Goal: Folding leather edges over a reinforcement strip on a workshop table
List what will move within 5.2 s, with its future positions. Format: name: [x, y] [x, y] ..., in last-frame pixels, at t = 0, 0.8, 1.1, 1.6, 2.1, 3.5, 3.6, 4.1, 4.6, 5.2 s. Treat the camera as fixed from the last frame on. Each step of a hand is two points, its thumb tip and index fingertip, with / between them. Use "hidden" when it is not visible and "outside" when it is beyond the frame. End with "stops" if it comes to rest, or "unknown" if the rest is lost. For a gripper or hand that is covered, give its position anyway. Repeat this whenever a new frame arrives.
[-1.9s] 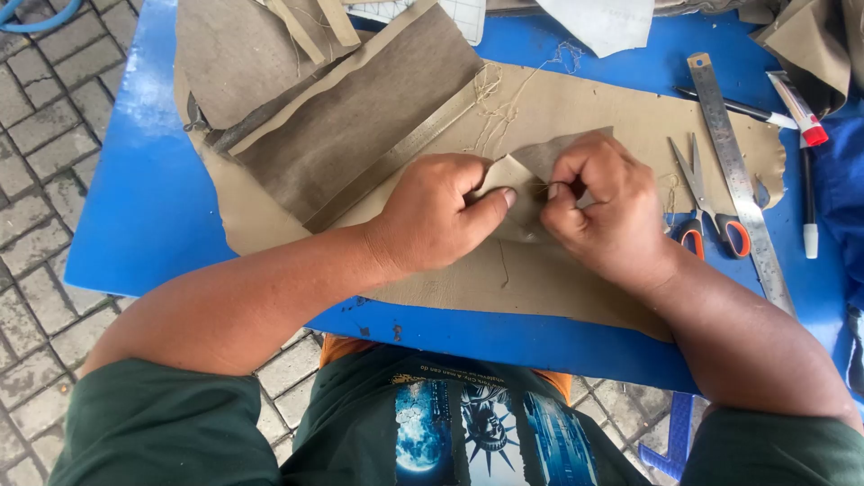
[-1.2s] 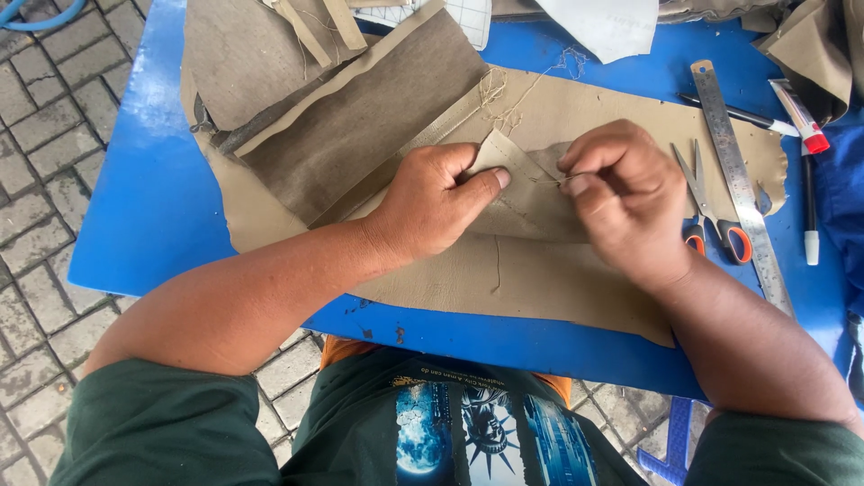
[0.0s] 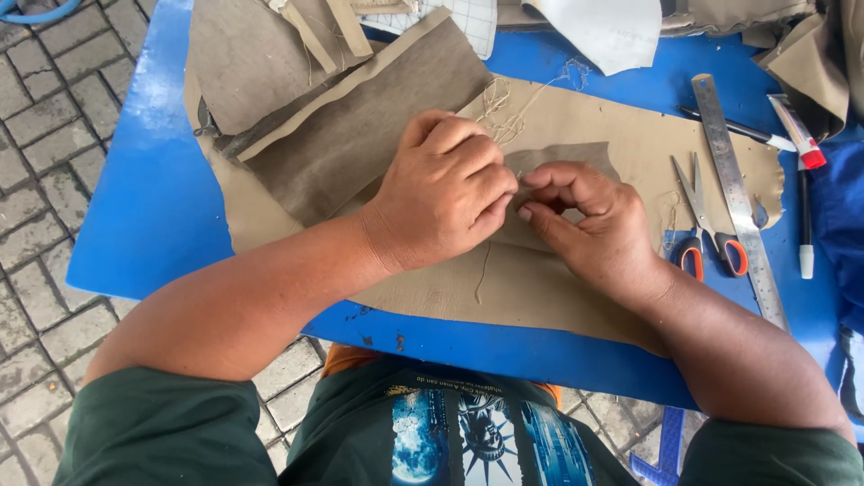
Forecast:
tan leather piece with folded, stitched edge: [521, 219] [518, 221] [509, 206] [518, 199] [523, 212] [527, 211] [526, 213] [521, 209] [517, 237] [515, 254]
left hand: [506, 181]/[495, 189] [495, 182]/[485, 201] [462, 168]/[454, 165] [494, 180]/[491, 184] [487, 197]/[491, 197] [505, 209]/[519, 143] [506, 209]/[518, 143] [506, 200]/[517, 135] [506, 212]/[519, 153] [510, 213]/[505, 216]
right hand: [525, 213]/[529, 183] [520, 220]/[521, 202] [531, 208]/[538, 181] [530, 210]/[542, 172] [515, 223]/[525, 188] [557, 201]/[563, 209] [547, 205]/[556, 201] [542, 204]/[547, 197] [535, 207]/[548, 205] [523, 219]/[529, 221]

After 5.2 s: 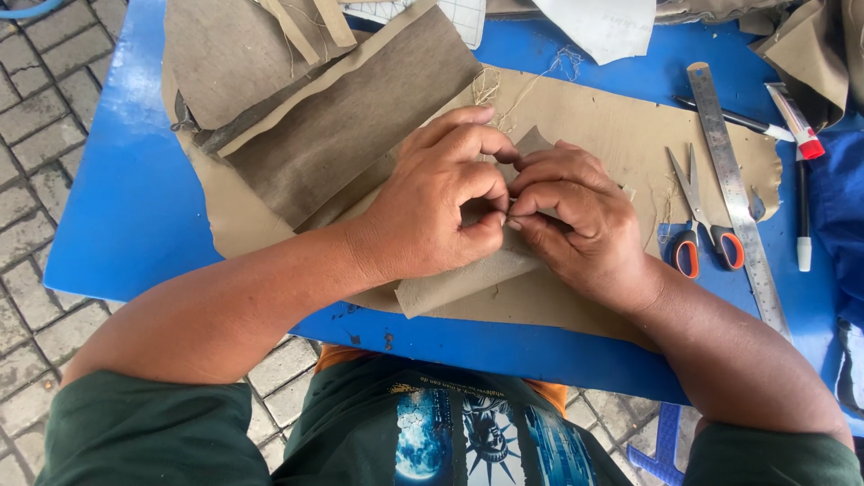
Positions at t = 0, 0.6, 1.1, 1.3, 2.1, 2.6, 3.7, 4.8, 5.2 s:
tan leather piece with folded, stitched edge: [502, 250] [512, 233] [508, 233] [501, 211] [576, 121] [553, 152] stops
left hand: [497, 208]/[491, 211] [483, 209]/[489, 212] [475, 201]/[479, 200] [460, 157]/[471, 123] [467, 153]/[488, 150] [476, 152]/[480, 147] [492, 174]/[485, 155] [500, 193]/[502, 183] [501, 207]/[509, 174]
right hand: [510, 213]/[517, 215] [534, 222]/[541, 185] [529, 223]/[525, 185] [535, 196]/[545, 190] [512, 245]/[480, 240] [516, 267]/[515, 223] [520, 227]/[526, 225] [520, 201]/[520, 198] [510, 204]/[522, 194]

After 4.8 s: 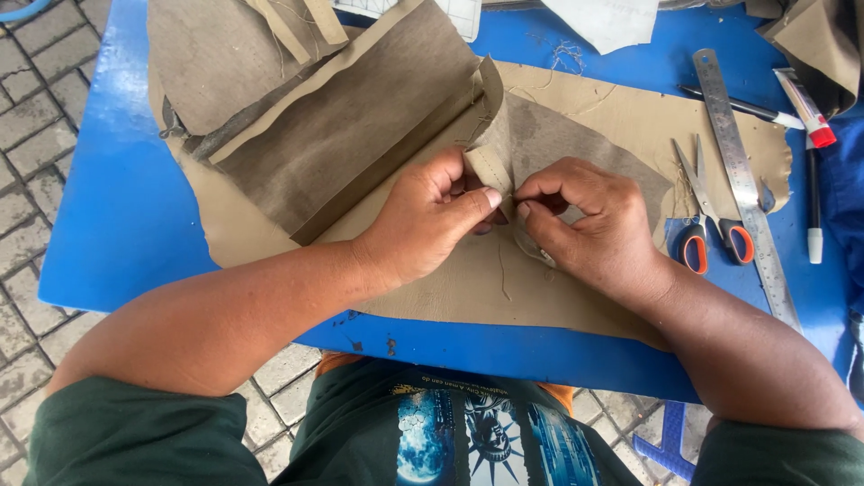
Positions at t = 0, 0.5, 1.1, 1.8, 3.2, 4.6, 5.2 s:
tan leather piece with folded, stitched edge: [545, 151] [550, 149] [531, 179] [549, 152] [531, 160] [528, 214] [521, 210]
left hand: [501, 193]/[502, 182] [502, 208]/[509, 174] [501, 202]/[501, 190] [509, 215]/[511, 175] [518, 206]/[516, 161] [504, 218]/[506, 211] [502, 210]/[489, 225]
right hand: [522, 201]/[522, 199] [511, 204]/[523, 194] [535, 174]/[543, 171] [513, 203]/[520, 198] [519, 200]/[529, 195] [547, 219]/[531, 189] [535, 204]/[537, 188]

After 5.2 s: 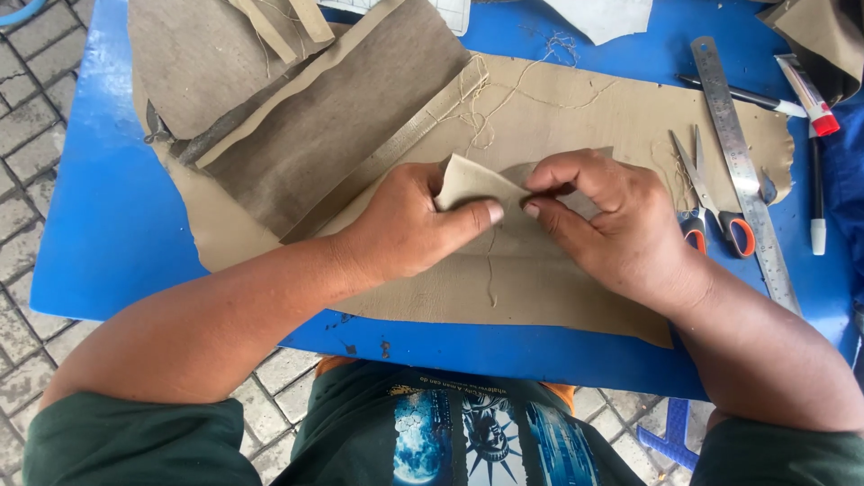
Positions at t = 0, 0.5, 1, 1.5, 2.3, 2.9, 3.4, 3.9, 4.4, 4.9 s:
tan leather piece with folded, stitched edge: [516, 209] [515, 200] [509, 201] [505, 206] [515, 228] [519, 223] [515, 228] [508, 215] [503, 211] [510, 217]
left hand: [496, 209]/[483, 225] [499, 219]/[480, 228] [498, 211]/[478, 223] [500, 221]/[475, 233] [500, 243]/[500, 240] [494, 190]/[452, 230] [497, 199]/[457, 239] [491, 227]/[455, 240] [484, 220]/[455, 232] [489, 211]/[456, 234]
right hand: [529, 203]/[531, 187] [528, 202]/[524, 206] [532, 196]/[530, 198] [529, 196]/[536, 212] [515, 209]/[531, 191] [537, 211]/[540, 199] [530, 213]/[530, 205] [531, 212]/[527, 220] [532, 198]/[542, 200] [542, 205]/[533, 201]

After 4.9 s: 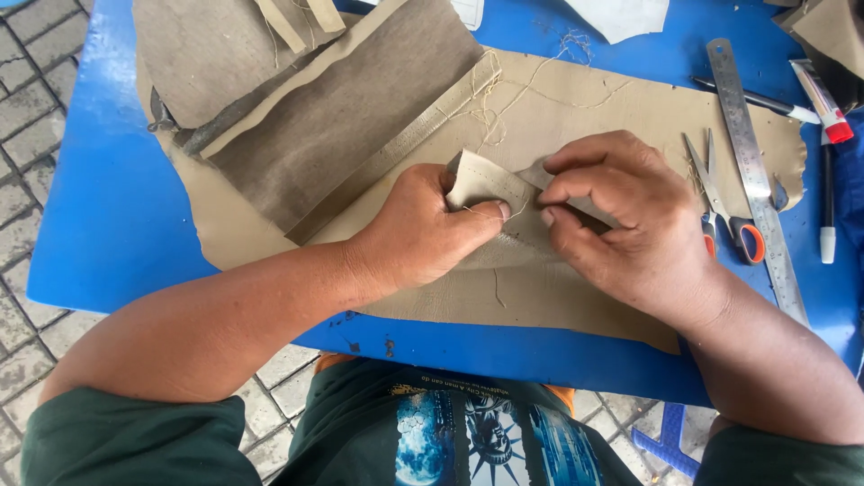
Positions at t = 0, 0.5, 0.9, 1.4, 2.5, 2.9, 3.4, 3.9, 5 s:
tan leather piece with folded, stitched edge: [521, 216] [524, 217] [548, 135] [545, 125] [545, 114] [548, 119] [562, 133] [562, 133] [573, 144]
left hand: [499, 210]/[465, 232] [499, 205]/[478, 231] [471, 123]/[452, 149] [423, 93]/[445, 95] [485, 164]/[483, 156] [474, 156]/[473, 150] [491, 164]/[492, 163] [489, 176]/[491, 179] [487, 192]/[482, 197]
right hand: [554, 204]/[545, 200] [546, 202]/[544, 180] [624, 130]/[642, 112] [510, 204]/[512, 176] [523, 169]/[527, 154] [494, 182]/[505, 172] [499, 180]/[508, 170] [513, 174]/[513, 166] [509, 187]/[508, 180]

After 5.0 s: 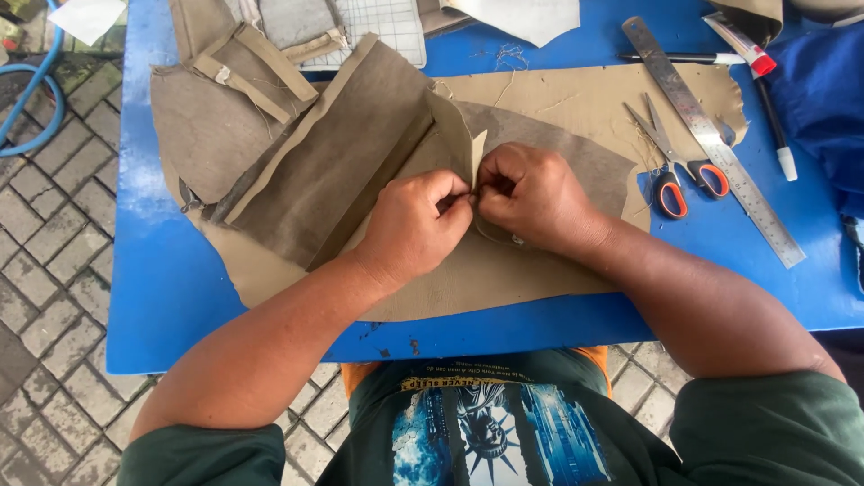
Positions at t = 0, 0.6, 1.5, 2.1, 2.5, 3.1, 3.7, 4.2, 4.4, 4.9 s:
tan leather piece with folded, stitched edge: [527, 138] [516, 137] [506, 140] [505, 139] [493, 148] [505, 154] [493, 142] [495, 142] [494, 144] [509, 143]
left hand: [465, 196]/[462, 201] [455, 174]/[450, 206] [448, 176]/[454, 206] [448, 166]/[459, 189] [451, 168]/[447, 203] [478, 198]/[475, 196] [470, 185]/[469, 186] [466, 187]/[473, 196] [473, 196]/[471, 206] [479, 208]/[470, 213]
right hand: [485, 187]/[482, 182] [486, 193]/[483, 176] [492, 187]/[488, 183] [492, 180]/[485, 164] [487, 194]/[488, 171] [497, 172]/[510, 144] [489, 172]/[476, 160] [496, 178]/[493, 174] [493, 186]/[492, 185] [496, 189]/[498, 199]

